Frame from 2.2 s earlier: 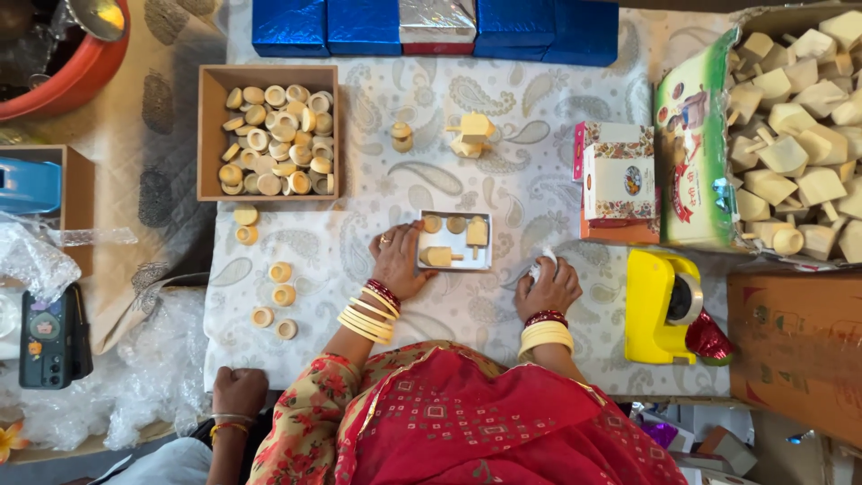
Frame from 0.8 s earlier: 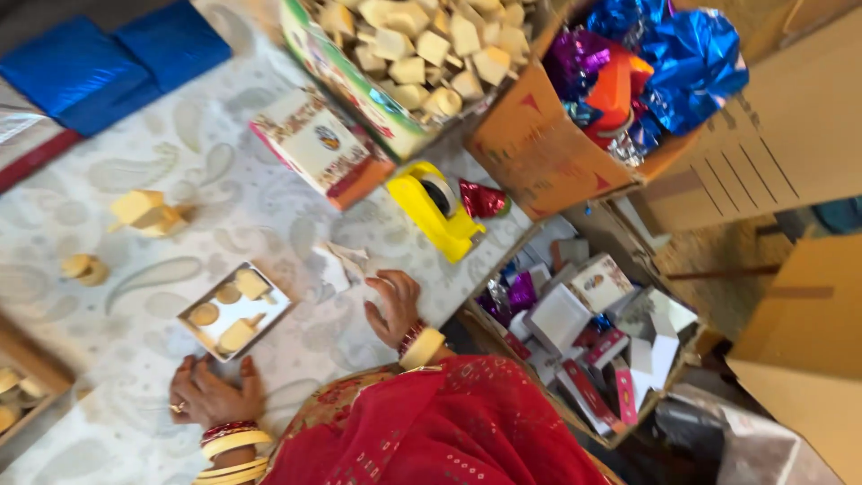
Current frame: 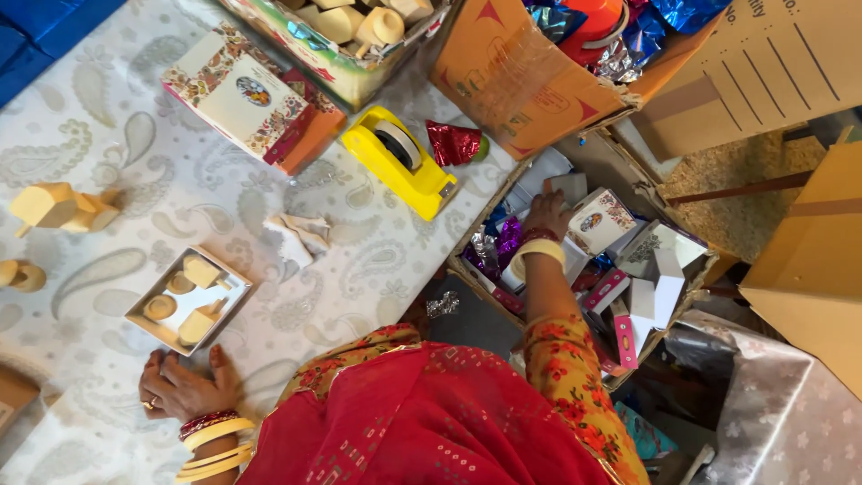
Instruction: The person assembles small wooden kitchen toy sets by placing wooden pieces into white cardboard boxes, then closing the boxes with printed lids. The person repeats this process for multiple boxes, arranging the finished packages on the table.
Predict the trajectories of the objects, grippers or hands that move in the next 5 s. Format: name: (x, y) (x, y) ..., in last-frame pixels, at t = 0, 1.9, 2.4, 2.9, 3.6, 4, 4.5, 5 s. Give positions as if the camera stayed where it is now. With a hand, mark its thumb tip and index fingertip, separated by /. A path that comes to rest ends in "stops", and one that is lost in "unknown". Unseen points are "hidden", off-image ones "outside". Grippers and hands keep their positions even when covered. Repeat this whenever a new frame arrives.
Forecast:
printed floral box lid: (601, 221) (640, 225) (300, 290) (235, 362) (205, 405) (170, 437) (219, 410) (223, 386)
white wiping cloth: (299, 237) (299, 237) (305, 247) (311, 257) (269, 392) (268, 392) (250, 365) (304, 348)
left hand: (215, 350)/(178, 362) (231, 365)/(198, 360) (225, 351)/(192, 344) (223, 360)/(209, 349) (148, 424)/(185, 341) (142, 432)/(145, 355) (188, 380)/(194, 329) (169, 381)/(200, 334)
right hand: (538, 210)/(547, 192) (595, 240)/(638, 233) (362, 295)/(343, 257) (311, 260)/(288, 252) (254, 395)/(230, 405) (269, 379)/(241, 393) (257, 361)/(236, 372) (294, 394)/(275, 387)

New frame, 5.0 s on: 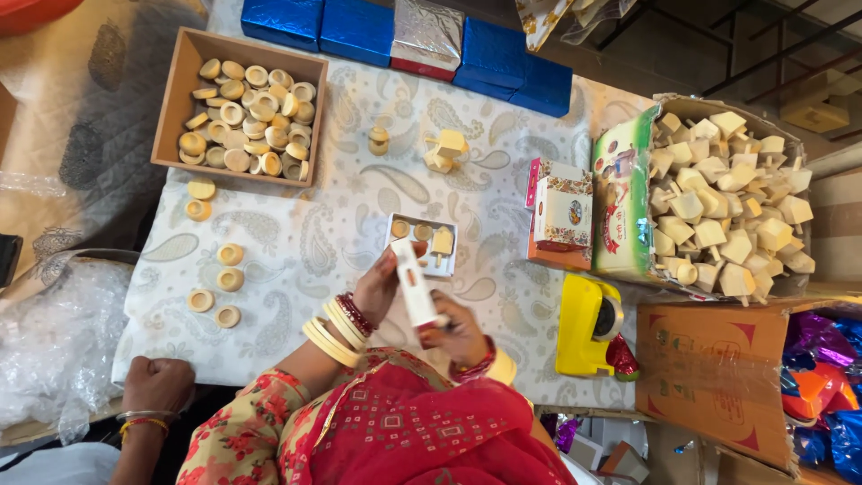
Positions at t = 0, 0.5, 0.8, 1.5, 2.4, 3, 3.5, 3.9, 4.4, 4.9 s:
printed floral box lid: (415, 286) (462, 310) (446, 316) (444, 308) (460, 299) (462, 303) (447, 300) (455, 302) (464, 299) (472, 273)
white wiping cloth: (447, 323) (533, 312) (465, 292) (443, 288) (434, 314) (426, 304) (462, 276) (479, 277) (481, 343) (498, 282)
left hand: (383, 244)/(416, 245) (447, 312)/(436, 288) (442, 335)/(444, 269) (432, 339)/(439, 272) (427, 329)/(439, 269) (428, 320)/(438, 267) (432, 331)/(445, 276) (433, 327)/(444, 275) (434, 327)/(444, 278) (433, 324)/(451, 295)
right hand: (414, 338)/(415, 321) (528, 297)/(534, 299) (458, 309)/(472, 288) (447, 295)/(453, 276) (438, 329)/(435, 321) (436, 319)/(430, 305) (467, 290)/(463, 272) (475, 281)/(472, 271) (477, 341)/(489, 332) (470, 311)/(493, 284)

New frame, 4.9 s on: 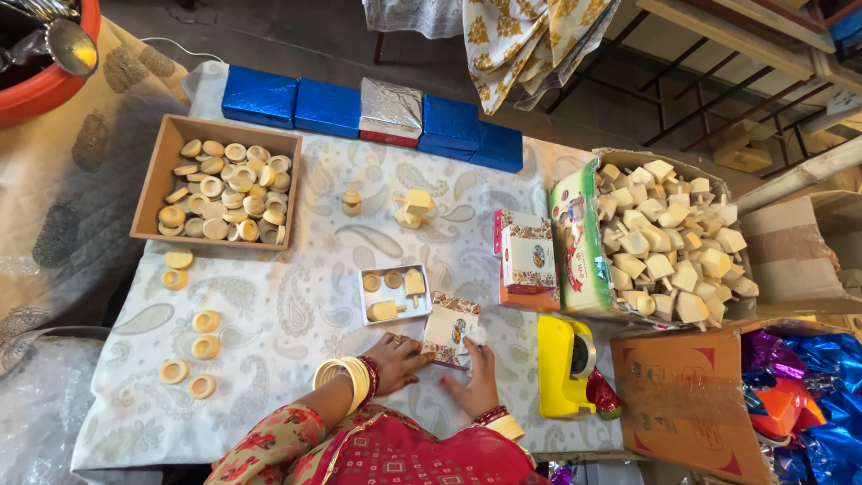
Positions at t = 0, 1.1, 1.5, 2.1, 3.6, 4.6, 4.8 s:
printed floral box lid: (451, 330) (449, 330) (457, 331) (439, 299) (392, 315) (420, 301) (422, 302)
white box tray with wooden toys: (395, 294) (395, 294) (395, 294) (395, 294) (390, 321) (421, 306) (423, 307)
white wiping cloth: (474, 337) (507, 368) (525, 374) stops
left hand: (416, 385)/(431, 354) (409, 367)/(428, 352) (413, 375)/(425, 345) (367, 278)/(344, 255) (387, 325)/(370, 287) (391, 324)/(378, 294) (394, 328)/(389, 298)
right hand: (451, 369)/(472, 340) (500, 377)/(508, 359) (459, 362)/(471, 348) (471, 305)/(471, 293) (393, 331)/(417, 298) (432, 320)/(441, 300) (436, 325)/(448, 310)

